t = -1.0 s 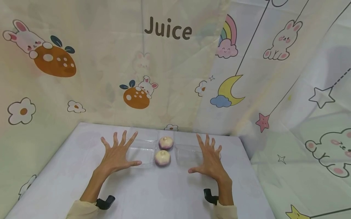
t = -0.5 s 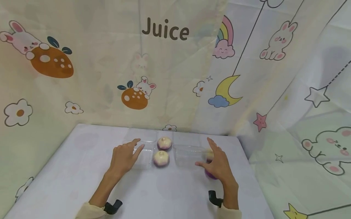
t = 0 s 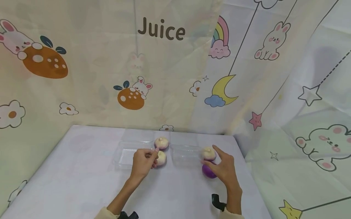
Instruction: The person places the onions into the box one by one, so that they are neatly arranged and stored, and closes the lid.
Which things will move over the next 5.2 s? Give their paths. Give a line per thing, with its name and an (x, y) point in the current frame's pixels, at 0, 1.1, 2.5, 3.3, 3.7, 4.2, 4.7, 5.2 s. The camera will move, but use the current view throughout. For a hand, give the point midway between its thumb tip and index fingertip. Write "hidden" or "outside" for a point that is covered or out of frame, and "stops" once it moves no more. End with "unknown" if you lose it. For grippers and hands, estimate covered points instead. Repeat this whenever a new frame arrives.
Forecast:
left hand: (159, 155) (172, 151) (174, 160) (173, 165) (173, 167) stops
right hand: (209, 155) (213, 165) (213, 170) (213, 170) (214, 170) (215, 170) (217, 169) (218, 167)

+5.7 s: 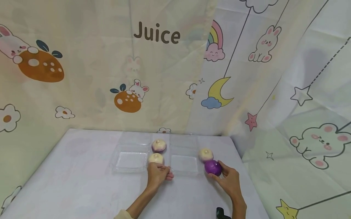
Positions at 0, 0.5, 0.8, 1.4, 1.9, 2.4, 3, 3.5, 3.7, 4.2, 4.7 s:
purple onion: (213, 168) (213, 166) (212, 165) (208, 162) (206, 161) (201, 160) (195, 159) (194, 159) (193, 160) (192, 160) (191, 160)
right hand: (216, 168) (215, 166) (214, 165) (211, 163) (208, 162) (203, 161) (197, 160) (196, 161) (196, 161) (194, 161) (193, 161)

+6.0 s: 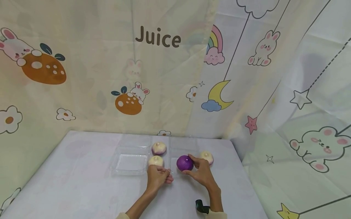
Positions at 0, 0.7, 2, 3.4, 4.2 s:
right hand: (186, 164) (185, 164) (181, 165) stops

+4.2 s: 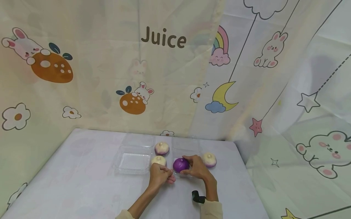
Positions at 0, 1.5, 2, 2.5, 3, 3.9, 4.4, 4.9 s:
right hand: (182, 166) (185, 163) (187, 163) (190, 160) (193, 159) (199, 159) (203, 158) (206, 158)

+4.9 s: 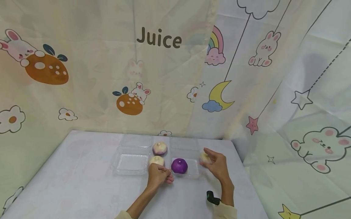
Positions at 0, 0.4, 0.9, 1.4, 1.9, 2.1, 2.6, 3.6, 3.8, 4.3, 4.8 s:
right hand: (204, 157) (206, 157) (208, 157) (210, 158) stops

